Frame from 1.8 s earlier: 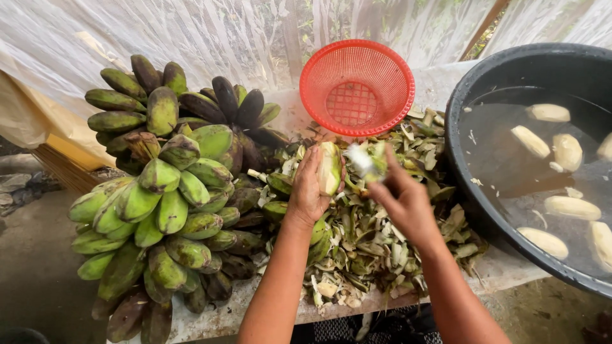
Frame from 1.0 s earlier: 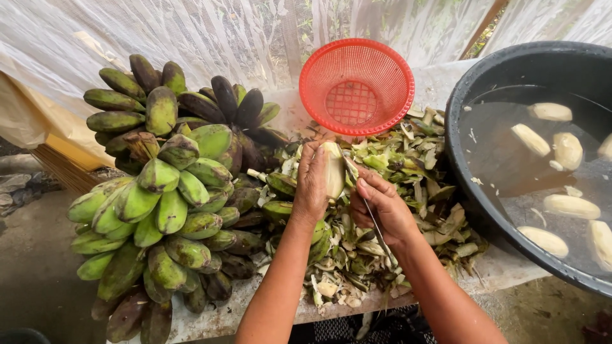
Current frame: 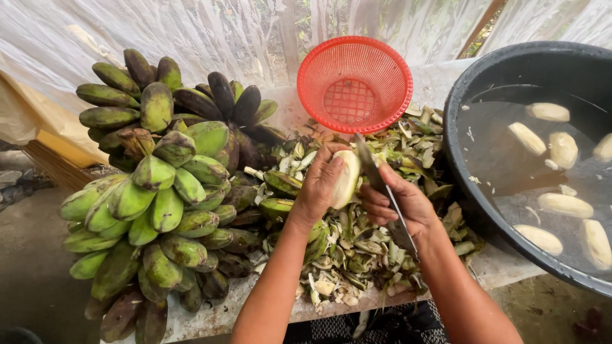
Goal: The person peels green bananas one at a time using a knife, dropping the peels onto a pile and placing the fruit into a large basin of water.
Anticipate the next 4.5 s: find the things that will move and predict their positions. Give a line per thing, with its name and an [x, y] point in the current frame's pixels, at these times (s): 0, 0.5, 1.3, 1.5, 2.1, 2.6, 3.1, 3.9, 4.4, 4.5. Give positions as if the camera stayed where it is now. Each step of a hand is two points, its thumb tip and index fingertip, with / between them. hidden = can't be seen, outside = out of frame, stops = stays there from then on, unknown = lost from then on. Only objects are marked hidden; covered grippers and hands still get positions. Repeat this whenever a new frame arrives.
partly peeled green banana: [346, 178] [318, 158] [315, 159] [319, 162] [319, 159] [325, 163] [338, 168] [341, 168] [319, 156] [323, 157]
steel kitchen knife: [384, 193] [388, 176] [321, 179] [349, 195] [332, 182] [363, 194] [370, 200] [374, 190] [408, 195] [390, 189]
left hand: [339, 157]/[347, 153] [305, 141]/[317, 130] [301, 142]/[319, 144] [303, 143]/[322, 142] [299, 146]/[314, 142] [312, 146]/[325, 138] [335, 158]/[337, 140] [347, 167]/[339, 144] [302, 143]/[318, 132] [306, 144]/[320, 132]
right hand: [386, 168]/[364, 165] [385, 169]/[410, 141] [327, 199]/[324, 166] [341, 190]/[330, 165] [335, 192]/[331, 159] [371, 166]/[347, 163] [362, 181]/[356, 145] [380, 162]/[361, 170] [416, 155]/[432, 127] [375, 174]/[393, 135]

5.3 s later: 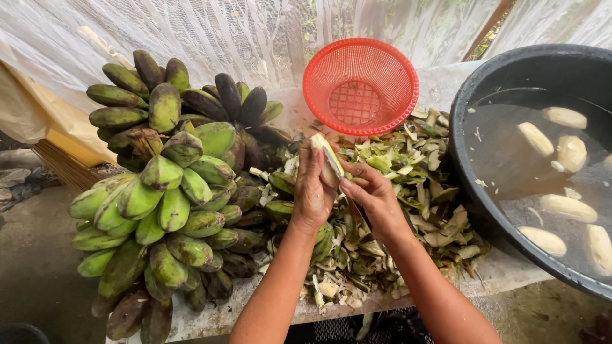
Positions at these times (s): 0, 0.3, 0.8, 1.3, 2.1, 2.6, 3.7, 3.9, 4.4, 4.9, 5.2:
partly peeled green banana: [326, 160] [328, 159] [340, 160] [336, 157] [326, 162] [324, 160] [327, 161] [329, 159] [339, 167] [329, 158] [326, 157]
steel kitchen knife: [350, 191] [359, 195] [366, 199] [367, 189] [341, 189] [340, 186] [339, 183] [340, 181] [396, 191] [344, 186] [344, 176]
left hand: [313, 150]/[322, 139] [315, 150]/[322, 135] [345, 162]/[337, 136] [336, 154]/[329, 133] [309, 149]/[315, 132] [309, 149]/[315, 134] [309, 149]/[326, 137] [311, 148]/[326, 135] [323, 152]/[340, 138] [309, 151]/[326, 130] [310, 152]/[325, 131]
right hand: [345, 183]/[341, 168] [362, 175]/[351, 170] [362, 173]/[350, 156] [374, 165]/[358, 156] [341, 201]/[348, 158] [337, 196]/[340, 167] [339, 199]/[341, 165] [340, 195]/[343, 169] [394, 159]/[387, 154] [341, 199]/[347, 154] [341, 187]/[342, 160]

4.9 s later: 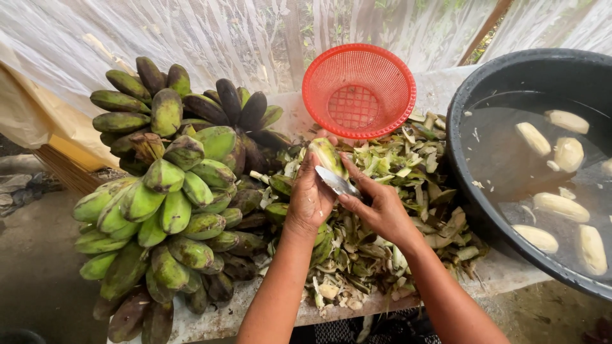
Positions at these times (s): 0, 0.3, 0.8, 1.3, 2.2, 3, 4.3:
steel kitchen knife: [342, 187] [342, 177] [350, 192] [361, 188] [360, 187] [359, 201] [415, 174]
left hand: [307, 152]/[324, 132] [308, 154]/[323, 133] [320, 155]/[322, 132] [318, 157]/[322, 129] [344, 167]/[335, 143] [318, 157]/[327, 135] [306, 151]/[306, 131]
right hand: [340, 199]/[345, 156] [339, 188]/[341, 161] [344, 176]/[342, 153] [371, 161]/[349, 149] [354, 169]/[345, 146] [348, 181]/[345, 152] [422, 151]/[442, 123]

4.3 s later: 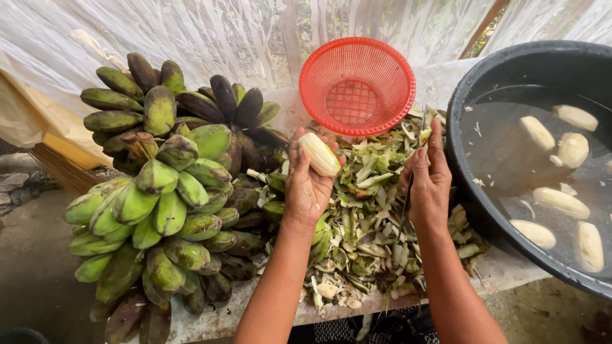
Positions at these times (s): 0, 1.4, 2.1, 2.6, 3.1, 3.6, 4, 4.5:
partly peeled green banana: [319, 155] [328, 160] [329, 166] [330, 167] [333, 172] [328, 165] stops
steel kitchen knife: [413, 172] [342, 187] [355, 172] [332, 191] [373, 159] [370, 183] [337, 185] [354, 170]
left hand: [302, 150]/[303, 130] [311, 152]/[323, 134] [313, 150]/[336, 141] [317, 150]/[337, 145] [322, 154]/[342, 147] [313, 151]/[327, 137] [312, 149]/[329, 137] [317, 154]/[326, 136]
right hand: [420, 149]/[440, 121] [348, 201]/[351, 153] [360, 188]/[362, 146] [339, 208]/[335, 166] [378, 156]/[379, 156] [369, 179]/[367, 190] [338, 194]/[346, 199] [356, 176]/[364, 186]

